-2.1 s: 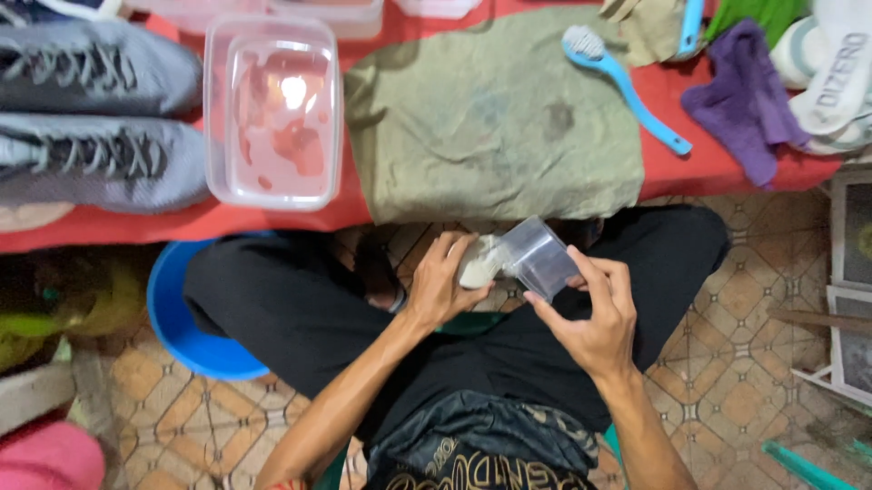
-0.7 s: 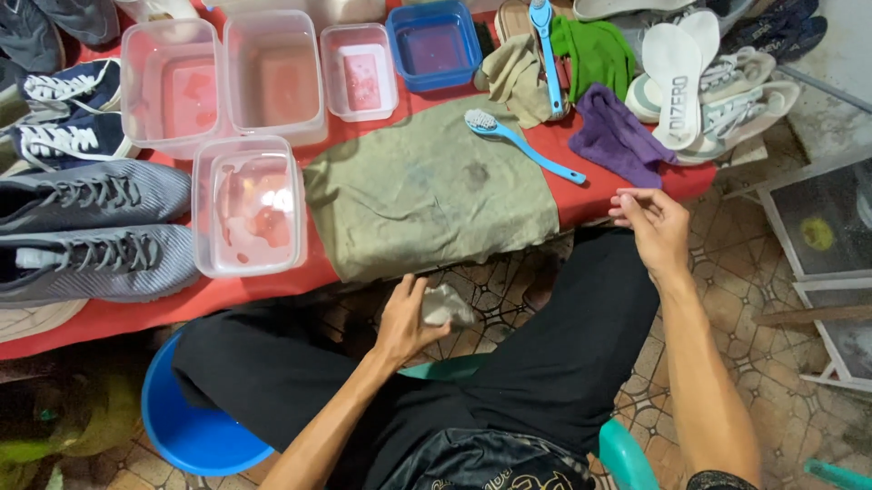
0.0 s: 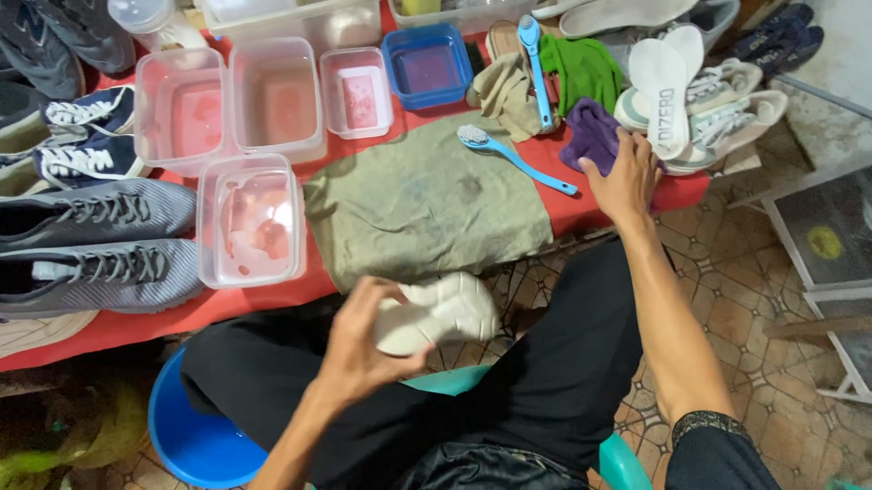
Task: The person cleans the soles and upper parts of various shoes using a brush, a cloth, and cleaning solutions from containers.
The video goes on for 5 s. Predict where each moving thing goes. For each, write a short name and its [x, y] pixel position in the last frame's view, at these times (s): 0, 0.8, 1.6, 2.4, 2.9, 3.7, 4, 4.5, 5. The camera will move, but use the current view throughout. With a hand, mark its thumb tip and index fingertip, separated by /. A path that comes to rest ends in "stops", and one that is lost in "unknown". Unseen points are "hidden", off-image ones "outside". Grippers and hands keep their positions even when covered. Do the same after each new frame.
white sneaker with clean cream sole: [436, 313] [395, 198] [392, 208] [405, 204] [403, 199] [407, 209] [424, 200] stops
purple cloth: [594, 133] [421, 188] [442, 186] [417, 197] [402, 215] [444, 186] [494, 162] [474, 171] [462, 182]
left hand: [427, 351]/[402, 309] [392, 229]/[332, 179] [394, 247]/[339, 197] [394, 255]/[332, 199] [390, 253]/[304, 208] [395, 263]/[367, 206] [395, 259]/[374, 199] [408, 253]/[385, 206] [409, 248]/[386, 205]
right hand: [585, 163]/[620, 130] [421, 215]/[366, 192] [451, 189]/[415, 179] [386, 215]/[354, 212] [378, 240]/[349, 239] [462, 190]/[442, 183] [507, 164]/[505, 173] [478, 163]/[477, 151] [473, 172]/[457, 153]

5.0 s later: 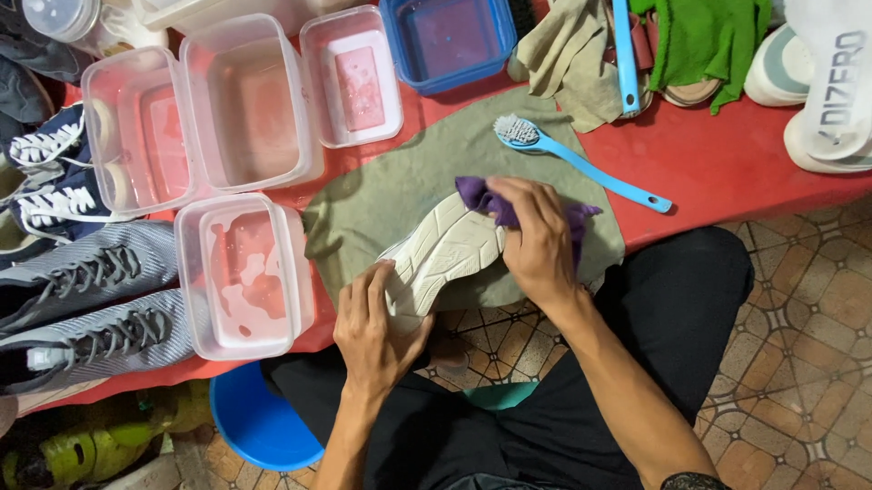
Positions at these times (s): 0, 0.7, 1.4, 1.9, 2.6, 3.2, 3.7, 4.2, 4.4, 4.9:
purple cloth: [497, 204] [503, 219] [500, 215] [500, 231] [462, 238] [481, 216] [535, 220] [525, 203] [508, 238] [498, 249]
left hand: [427, 308]/[391, 265] [424, 305]/[387, 264] [424, 307]/[368, 265] [414, 314]/[372, 270] stops
right hand: [510, 202]/[487, 180] [520, 215]/[484, 210] [482, 218]/[479, 195] [430, 267]/[428, 246] [424, 249]/[437, 228] [459, 212]/[465, 203] [498, 206]/[493, 174] [509, 200]/[508, 164] [503, 249]/[497, 214] [491, 255]/[481, 225]

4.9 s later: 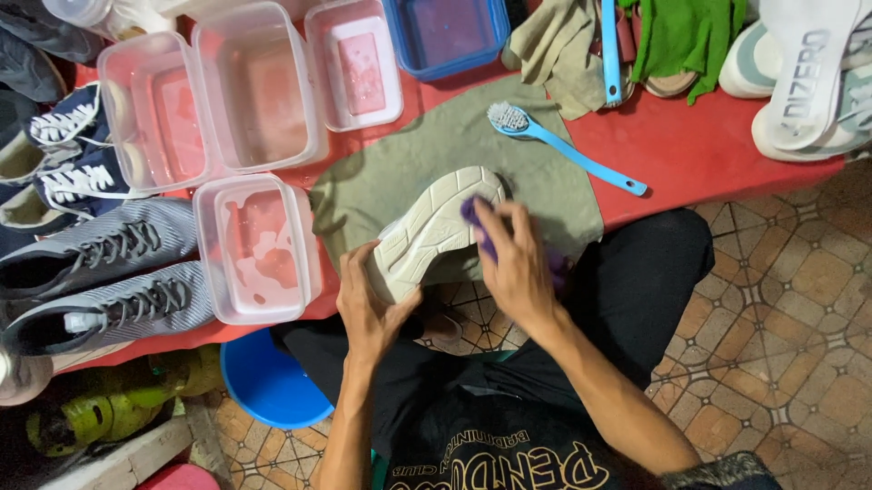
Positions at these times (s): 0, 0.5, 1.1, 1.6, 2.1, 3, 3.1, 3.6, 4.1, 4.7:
white sneaker with clean cream sole: [433, 229] [432, 232] [427, 235] [427, 235] [427, 235] [435, 259] [435, 259] [439, 273] [459, 309] [466, 325]
purple cloth: [488, 229] [478, 257] [459, 355] [526, 314] [551, 279] [450, 279] [468, 248] [557, 206] [566, 293] [594, 312]
left hand: [417, 286]/[376, 246] [417, 290]/[376, 248] [436, 394]/[410, 306] [511, 379]/[498, 321] [425, 330]/[367, 310] [429, 314]/[385, 276] [432, 312]/[387, 273] [417, 344]/[359, 301] [442, 391]/[350, 368] [440, 409]/[346, 382]
right hand: [481, 234]/[472, 208] [471, 251]/[466, 222] [467, 336]/[465, 318] [550, 285]/[538, 273] [544, 271]/[547, 246] [440, 275]/[424, 273] [463, 241]/[451, 240] [548, 212]/[571, 192] [565, 260]/[560, 246] [582, 311]/[591, 250]

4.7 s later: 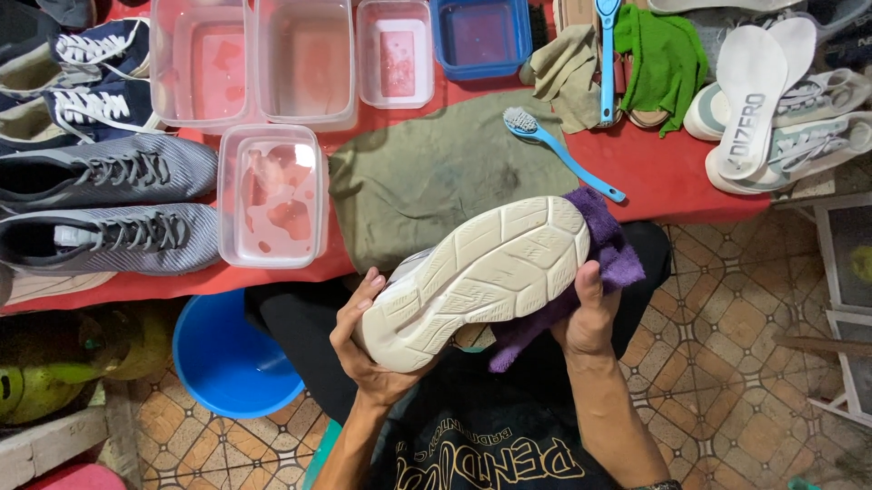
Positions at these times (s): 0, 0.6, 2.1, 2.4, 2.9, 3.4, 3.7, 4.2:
white sneaker with clean cream sole: [474, 280] [478, 275] [431, 330] [422, 296] [423, 290] [411, 281] [412, 287] [405, 243]
purple cloth: [593, 265] [559, 278] [514, 251] [466, 291] [464, 287] [531, 237] [505, 180] [477, 168]
left hand: [452, 341]/[370, 304] [464, 340]/[413, 275] [402, 279]/[426, 280] [388, 245]/[409, 252] [399, 234]/[418, 241] [382, 233]/[407, 235] [376, 239]/[394, 231] [388, 283]/[345, 236]
right hand: [586, 259]/[592, 218] [522, 265]/[545, 231] [513, 261]/[499, 244] [470, 322]/[447, 305] [458, 319]/[439, 296] [537, 224]/[539, 221] [514, 181]/[538, 166] [405, 334]/[418, 263]

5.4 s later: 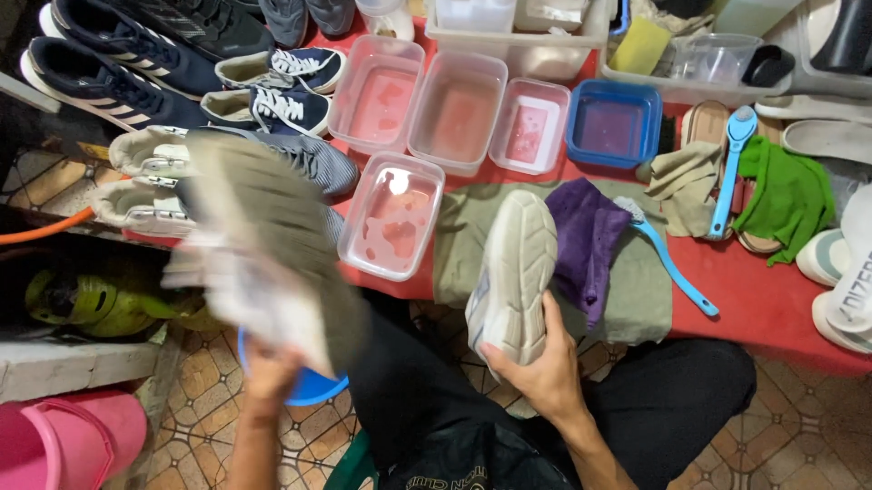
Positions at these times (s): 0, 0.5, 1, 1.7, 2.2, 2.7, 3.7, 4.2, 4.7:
white sneaker with clean cream sole: [514, 279] [509, 289] [509, 289] [476, 312] [453, 329] [487, 311] [535, 288] [532, 265] [584, 275]
white sneaker with dirty brown sole: [270, 248] [428, 308] [430, 308] [280, 283] [36, 158] [130, 137] [157, 164] stops
left hand: [302, 347]/[269, 319] [413, 373]/[423, 322] [397, 364]/[402, 307] [218, 345]/[212, 282] [101, 214]/[51, 200] [162, 193]/[111, 182] unknown
right hand: [486, 352]/[547, 292] [483, 351]/[541, 291] [484, 350]/[539, 288] [470, 368]/[502, 300] [448, 387]/[479, 314] [477, 381]/[525, 318] [527, 327]/[564, 292] [506, 314]/[563, 274] [560, 338]/[615, 290]

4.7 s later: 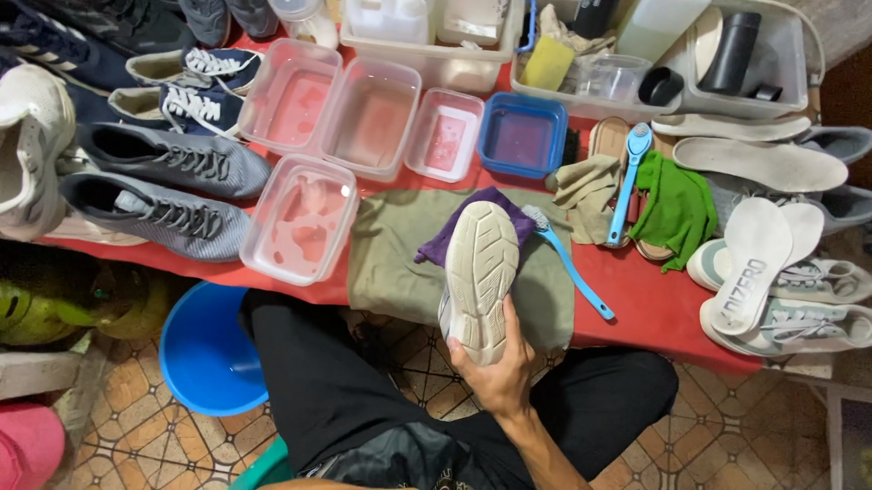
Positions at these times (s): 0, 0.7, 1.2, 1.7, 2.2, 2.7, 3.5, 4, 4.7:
white sneaker with clean cream sole: [480, 280] [445, 323] [415, 323] [373, 321] [365, 317] [383, 324] [382, 331] [389, 347] [398, 351]
purple cloth: [484, 215] [484, 215] [484, 215] [484, 215] [473, 231] [526, 259] [424, 357] [433, 374] [438, 376]
right hand: [455, 343]/[508, 295] [500, 321]/[494, 304] [508, 251]/[511, 252] [485, 206]/[501, 191] [473, 269]/[473, 266] [590, 273]/[592, 263] [392, 345]/[398, 345] [401, 352]/[411, 359] [413, 351]/[426, 355]

